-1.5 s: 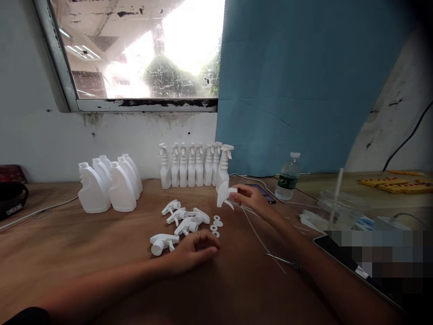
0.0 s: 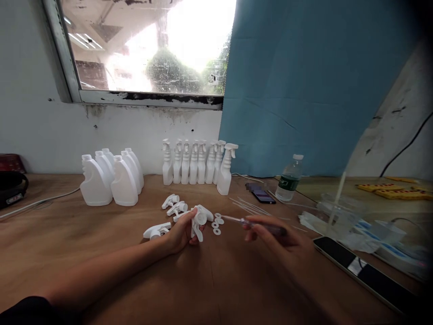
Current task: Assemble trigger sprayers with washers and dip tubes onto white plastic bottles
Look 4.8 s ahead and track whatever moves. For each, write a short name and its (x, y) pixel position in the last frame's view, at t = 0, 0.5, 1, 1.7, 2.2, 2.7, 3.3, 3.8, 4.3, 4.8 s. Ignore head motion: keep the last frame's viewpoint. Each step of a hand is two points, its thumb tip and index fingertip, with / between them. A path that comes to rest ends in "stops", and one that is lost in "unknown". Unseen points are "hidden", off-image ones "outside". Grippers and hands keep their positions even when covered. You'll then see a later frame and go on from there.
white plastic bottle: (224, 177) (224, 177) (224, 177) (224, 177) (224, 177) (225, 179) (249, 220) (230, 274) (214, 283) hidden
white trigger sprayer head: (200, 219) (203, 222) (200, 232) (204, 221) (202, 235) stops
white trigger sprayer head: (231, 149) (231, 149) (231, 149) (231, 149) (231, 149) (231, 149) (296, 162) (281, 216) (263, 214) (336, 176)
dark-handled screwdriver: (257, 226) (238, 245) (239, 240) (244, 247) (247, 248) (258, 238) (298, 214) hidden hidden hidden
left hand: (196, 207)/(202, 222) (203, 212)/(205, 228) (202, 215)/(202, 234) (207, 220)/(206, 217) (203, 215)/(199, 200) (236, 175)/(221, 164) (234, 206)/(245, 196) (210, 311)/(206, 240) unknown
right hand: (256, 226)/(249, 218) (232, 247)/(224, 240) (237, 238)/(227, 235) (236, 240)/(228, 237) (237, 240)/(229, 240) (242, 234)/(233, 215) (283, 211)/(288, 195) (258, 226)/(261, 239) (255, 223)/(241, 226) (330, 182)/(329, 191)

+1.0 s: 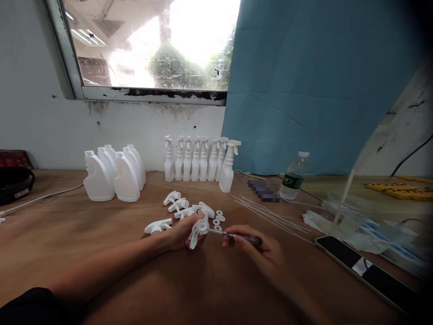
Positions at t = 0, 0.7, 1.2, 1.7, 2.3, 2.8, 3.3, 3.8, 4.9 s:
white plastic bottle: (226, 175) (226, 175) (226, 175) (226, 177) (250, 218) (229, 270) (213, 279) hidden (94, 185)
white trigger sprayer head: (200, 228) (204, 218) (201, 231) stops
white trigger sprayer head: (233, 146) (233, 146) (233, 146) (233, 146) (300, 158) (282, 214) (263, 211) (343, 173) (250, 177)
dark-handled screwdriver: (238, 237) (244, 244) (247, 246) (258, 236) (301, 212) hidden hidden hidden (262, 184)
left hand: (203, 212)/(202, 231) (208, 217)/(207, 214) (204, 212)/(199, 197) (238, 173)/(223, 161) (234, 203)/(246, 193) (208, 306)/(206, 237) unknown
right hand: (237, 235)/(227, 232) (236, 237)/(228, 234) (237, 238)/(230, 237) (243, 231)/(234, 212) (286, 209)/(292, 193) (259, 224)/(261, 237) (256, 220)/(242, 224) (337, 180)/(335, 189) (252, 181)/(249, 179)

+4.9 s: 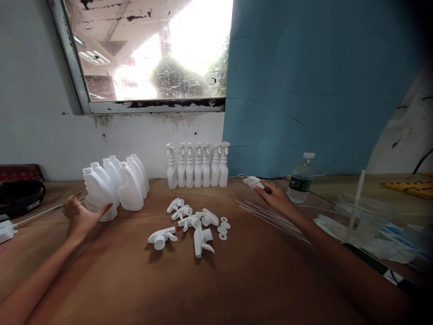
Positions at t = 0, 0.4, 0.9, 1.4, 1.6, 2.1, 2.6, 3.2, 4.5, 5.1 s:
white trigger sprayer head: (254, 182) (223, 226) (203, 241) (197, 244) (199, 245) (200, 242) (201, 245) (201, 253) (186, 232) (183, 235)
dark-handled screwdriver: (267, 190) (248, 229) (246, 246) (242, 277) (240, 275) (242, 274) (245, 277) (253, 273) (258, 251) (261, 255)
left hand: (110, 201)/(81, 189) (196, 263)/(199, 264) (205, 259)/(210, 239) (201, 230)/(203, 239) (204, 234)/(204, 241) (204, 237)/(206, 238) (204, 240)/(208, 242) (204, 247)/(207, 248) (189, 235)/(194, 226) (181, 185)/(179, 179)
right hand: (256, 186)/(254, 184) (234, 234)/(227, 220) (230, 257)/(222, 235) (235, 271)/(224, 266) (233, 272)/(222, 270) (232, 267)/(215, 265) (233, 269)/(217, 272) (238, 260)/(229, 276) (240, 240)/(231, 232) (242, 240)/(233, 239)

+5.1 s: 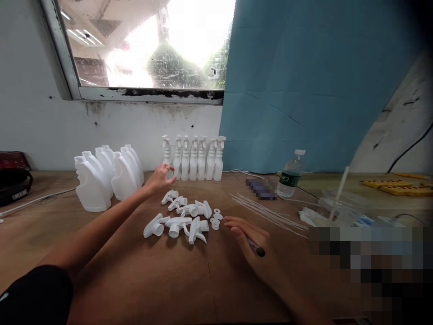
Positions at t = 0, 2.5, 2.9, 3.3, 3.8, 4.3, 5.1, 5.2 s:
white plastic bottle: (167, 165) hidden (118, 233) (126, 188) (119, 187) stops
white trigger sprayer head: (166, 140) hidden hidden (260, 174) (244, 185) (236, 188) (242, 187) (243, 186)
dark-handled screwdriver: (250, 241) hidden hidden (279, 179) (260, 189) (248, 196) (256, 190) (257, 189)

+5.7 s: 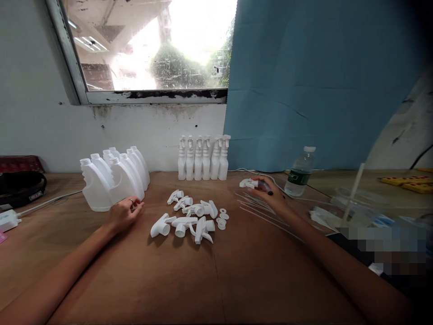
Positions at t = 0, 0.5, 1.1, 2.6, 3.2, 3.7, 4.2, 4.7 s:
white plastic bottle: (181, 166) (181, 166) (181, 166) (181, 166) (181, 166) (181, 166) (181, 167) (175, 157)
white trigger sprayer head: (248, 183) (239, 200) (202, 228) (200, 242) (195, 245) (192, 247) stops
white trigger sprayer head: (183, 140) (183, 140) (183, 140) (183, 140) (183, 140) (183, 140) (182, 141) (178, 127)
dark-handled screwdriver: (265, 187) (270, 204) (262, 257) (235, 280) (253, 247) (259, 256) (260, 259) (264, 259)
left hand: (143, 204)/(138, 207) (178, 233)/(179, 228) (197, 220)/(202, 223) (206, 227)/(207, 232) (198, 251)/(200, 226) (196, 233)/(197, 212) (185, 159)/(176, 153) (178, 160)/(172, 151)
right hand: (249, 188)/(253, 181) (249, 200)/(248, 195) (240, 242)/(225, 229) (216, 264)/(202, 258) (236, 234)/(227, 218) (239, 238)/(229, 232) (239, 240)/(231, 239) (242, 238)/(231, 237)

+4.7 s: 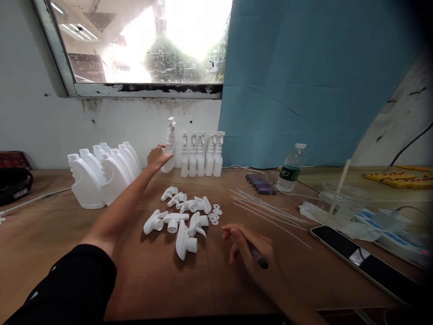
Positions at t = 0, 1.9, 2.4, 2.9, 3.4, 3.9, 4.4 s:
white plastic bottle: (168, 153) hidden hidden hidden (85, 188) stops
white trigger sprayer head: (171, 123) (318, 171) (262, 158) (247, 175) stops
dark-handled screwdriver: (254, 252) hidden (290, 169) (260, 185) (256, 189) stops
right hand: (233, 232)/(223, 231) (317, 179)/(310, 174) (263, 164)/(267, 171) (250, 182)/(249, 178) (247, 186)/(245, 182) (247, 185)/(245, 180) (248, 185)/(246, 178)

